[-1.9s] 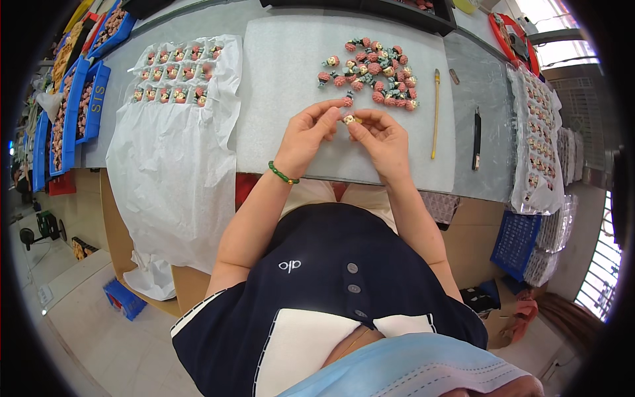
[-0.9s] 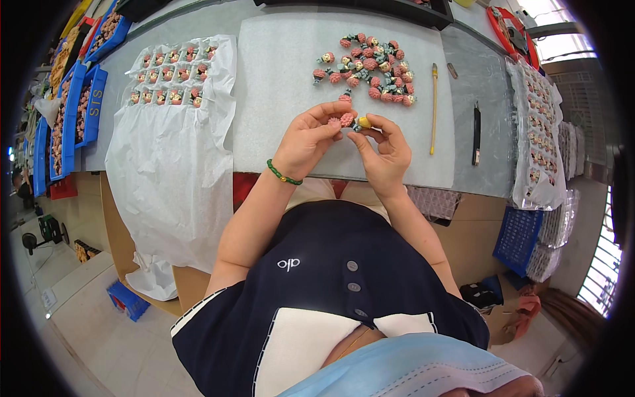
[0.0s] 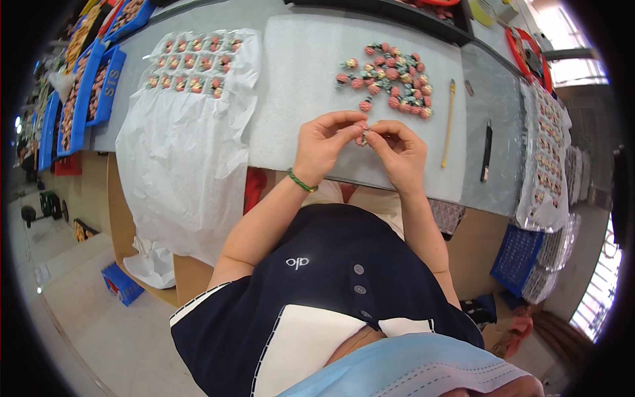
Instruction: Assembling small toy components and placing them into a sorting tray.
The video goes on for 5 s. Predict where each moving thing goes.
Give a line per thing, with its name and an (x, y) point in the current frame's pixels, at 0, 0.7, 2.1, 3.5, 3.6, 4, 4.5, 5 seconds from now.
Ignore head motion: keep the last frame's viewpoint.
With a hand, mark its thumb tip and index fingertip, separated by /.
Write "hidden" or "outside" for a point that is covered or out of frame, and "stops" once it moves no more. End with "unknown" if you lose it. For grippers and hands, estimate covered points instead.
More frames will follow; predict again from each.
small yellow putty ball: hidden (293, 150) (373, 137) (373, 123) (369, 92) (374, 104) (379, 117) (383, 130)
pink-haired toy figurine: (362, 137) (102, 112) (152, 104) stops
pink-haired toy figurine: (365, 104) (365, 104) (372, 124) (352, 123) (343, 120) (323, 123) (331, 122) (339, 122)
pink-haired toy figurine: (341, 79) (341, 79) (341, 79) (341, 79) (341, 79) (352, 98) (366, 125) (366, 129)
left hand: (357, 131)/(362, 115) (113, 105)/(106, 97) (338, 107)/(344, 90) (349, 116)/(359, 112) (342, 113)/(353, 108) (319, 106)/(330, 102) (363, 116)/(372, 114) (365, 124)/(377, 115)
right hand: (369, 137)/(371, 128) (300, 148)/(298, 141) (392, 129)/(386, 111) (370, 129)/(379, 115) (368, 106)/(371, 89) (345, 92)/(338, 81) (377, 129)/(376, 119) (377, 140)/(384, 126)

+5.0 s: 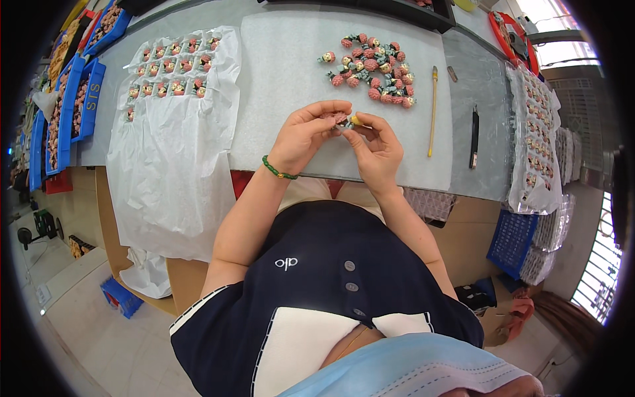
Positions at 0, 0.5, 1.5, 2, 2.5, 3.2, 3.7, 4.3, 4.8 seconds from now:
small yellow putty ball: (355, 120) (351, 119) (260, 151) (286, 118) (317, 120) (359, 125) (352, 107) (343, 84) (314, 102)
pink-haired toy figurine: (343, 121) (343, 126) (111, 130) hidden hidden (140, 116) stops
pink-haired toy figurine: (327, 58) (327, 58) (327, 58) (327, 58) (335, 80) (345, 112) (346, 121) (330, 112) (328, 114)
pink-haired toy figurine: (336, 79) (336, 79) (336, 79) (336, 79) (336, 79) (336, 79) (336, 79) (336, 79) (341, 103)
left hand: (334, 116)/(347, 105) (322, 114)/(332, 96) (101, 136)/(94, 129) (137, 116)/(120, 113) (144, 112)/(121, 94) (345, 109)/(354, 102) (346, 113)/(354, 106) (313, 103)/(326, 94) (299, 102)/(314, 92)
right hand: (349, 132)/(356, 116) (345, 132)/(355, 111) (269, 143)/(264, 144) (294, 117)/(291, 115) (314, 61)/(308, 51) (372, 118)/(364, 114) (357, 131)/(361, 121) (345, 101)/(346, 83) (328, 94)/(327, 78)

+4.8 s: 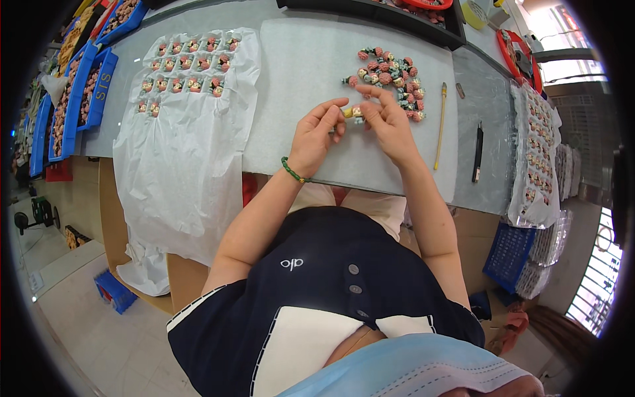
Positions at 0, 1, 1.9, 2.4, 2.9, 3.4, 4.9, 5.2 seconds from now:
small yellow putty ball: (347, 112) (382, 124) (351, 133) (331, 139) hidden hidden hidden hidden
pink-haired toy figurine: (357, 113) (363, 127) (349, 136) (153, 111) (162, 112) (172, 112) stops
pink-haired toy figurine: (351, 80) (351, 80) (351, 80) (351, 80) (350, 77) (351, 103) (354, 123) (336, 134)
left hand: (334, 110)/(347, 103) (365, 127)/(370, 116) (347, 146)/(348, 122) (146, 117)/(136, 108) (185, 111)/(163, 100) (334, 123)/(335, 107) (364, 116)/(371, 110) (349, 107)/(361, 104)
right hand: (361, 106)/(360, 91) (378, 134)/(386, 120) (359, 133)/(357, 131) (347, 133)/(335, 134) (362, 96)/(361, 80) (360, 110)/(363, 100) (382, 82)/(387, 71) (367, 86)/(370, 75)

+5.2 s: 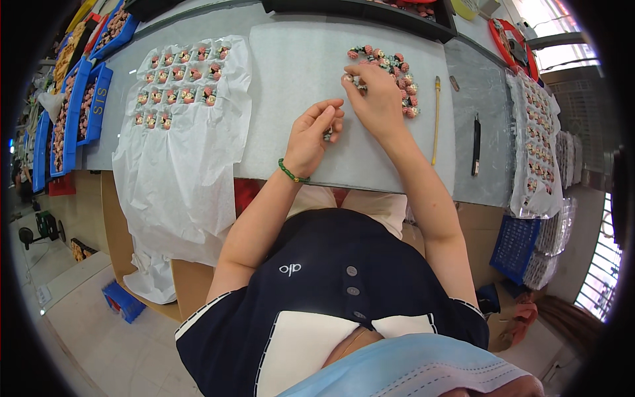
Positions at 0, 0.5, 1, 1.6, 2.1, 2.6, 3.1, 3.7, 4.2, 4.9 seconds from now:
small yellow putty ball: hidden (348, 137) (364, 127) hidden hidden hidden hidden hidden hidden (374, 59)
pink-haired toy figurine: (357, 82) (350, 125) (356, 132) (359, 139) (347, 139) (168, 126) (175, 124) (184, 122) stops
pink-haired toy figurine: hidden (358, 91) (358, 91) (358, 91) (358, 91) (358, 91) (352, 98) (343, 106) (359, 127) (349, 124)
left hand: (329, 107)/(342, 103) (340, 115)/(350, 111) (350, 127)/(357, 122) (356, 129)/(353, 98) (340, 152)/(339, 125) (166, 134)/(156, 120) (202, 125)/(174, 111) (327, 116)/(332, 107) (361, 121)/(366, 116) (350, 119)/(356, 109)
right hand: (348, 84)/(349, 73) (357, 131)/(353, 122) (361, 139)/(366, 127) (374, 140)/(376, 130) (350, 136)/(346, 133) (322, 148)/(317, 146) (363, 89)/(363, 73) (348, 117)/(353, 101) (375, 134)/(373, 126) (374, 68)/(379, 55)

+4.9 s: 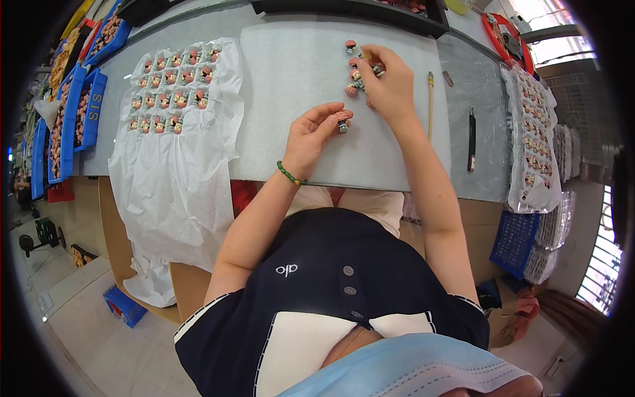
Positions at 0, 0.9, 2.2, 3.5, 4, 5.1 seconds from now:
small yellow putty ball: (360, 54) (354, 114) hidden hidden (332, 114) (347, 129)
pink-haired toy figurine: (350, 46) (347, 122) (349, 137) hidden (194, 122) (194, 122)
pink-haired toy figurine: (351, 90) (351, 90) (351, 90) hidden (334, 124) (341, 125)
left hand: (335, 117)/(342, 106) (338, 117)/(345, 113) (345, 125)/(350, 109) (211, 129)/(188, 111) (311, 121)/(313, 109) (333, 118)/(341, 109)
right hand: (359, 63)/(365, 50) (347, 128)/(352, 111) (360, 136)/(359, 127) (344, 102)/(337, 87) (324, 130)/(327, 102) (346, 138)/(353, 122)

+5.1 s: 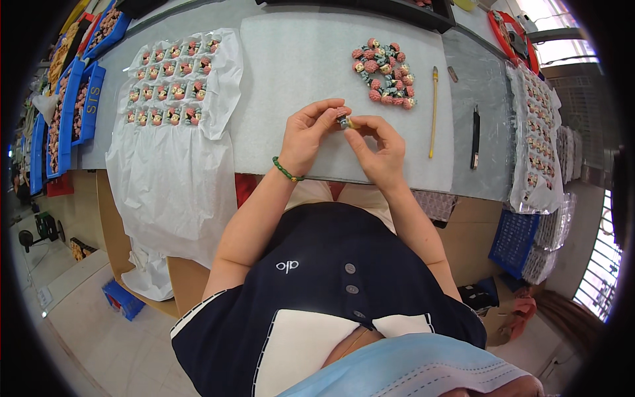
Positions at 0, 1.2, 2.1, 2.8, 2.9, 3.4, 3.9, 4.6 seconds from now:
small yellow putty ball: (349, 123) hidden hidden (282, 151) (287, 149) (333, 86) hidden hidden
pink-haired toy figurine: (342, 118) (321, 123) hidden hidden hidden hidden hidden hidden
pink-haired toy figurine: (358, 67) (348, 122) (340, 133) (82, 170) (92, 165) (104, 156) (117, 148) (117, 148)
pink-haired toy figurine: hidden (342, 77) (342, 77) (342, 77) (342, 77) (342, 77) (343, 104) (361, 134)
left hand: (335, 111)/(343, 102) (339, 116)/(347, 113) (337, 134)/(339, 114) (88, 164)/(80, 155) (96, 159)/(89, 151) (125, 140)/(111, 135) (240, 158)/(239, 124) (400, 150)/(405, 140)
right hand: (348, 133)/(356, 116) (354, 130)/(355, 122) (347, 133)/(347, 124) (297, 146)/(287, 145) (301, 144)/(291, 143) (335, 96)/(332, 83) (351, 116)/(346, 96) (408, 166)/(405, 155)

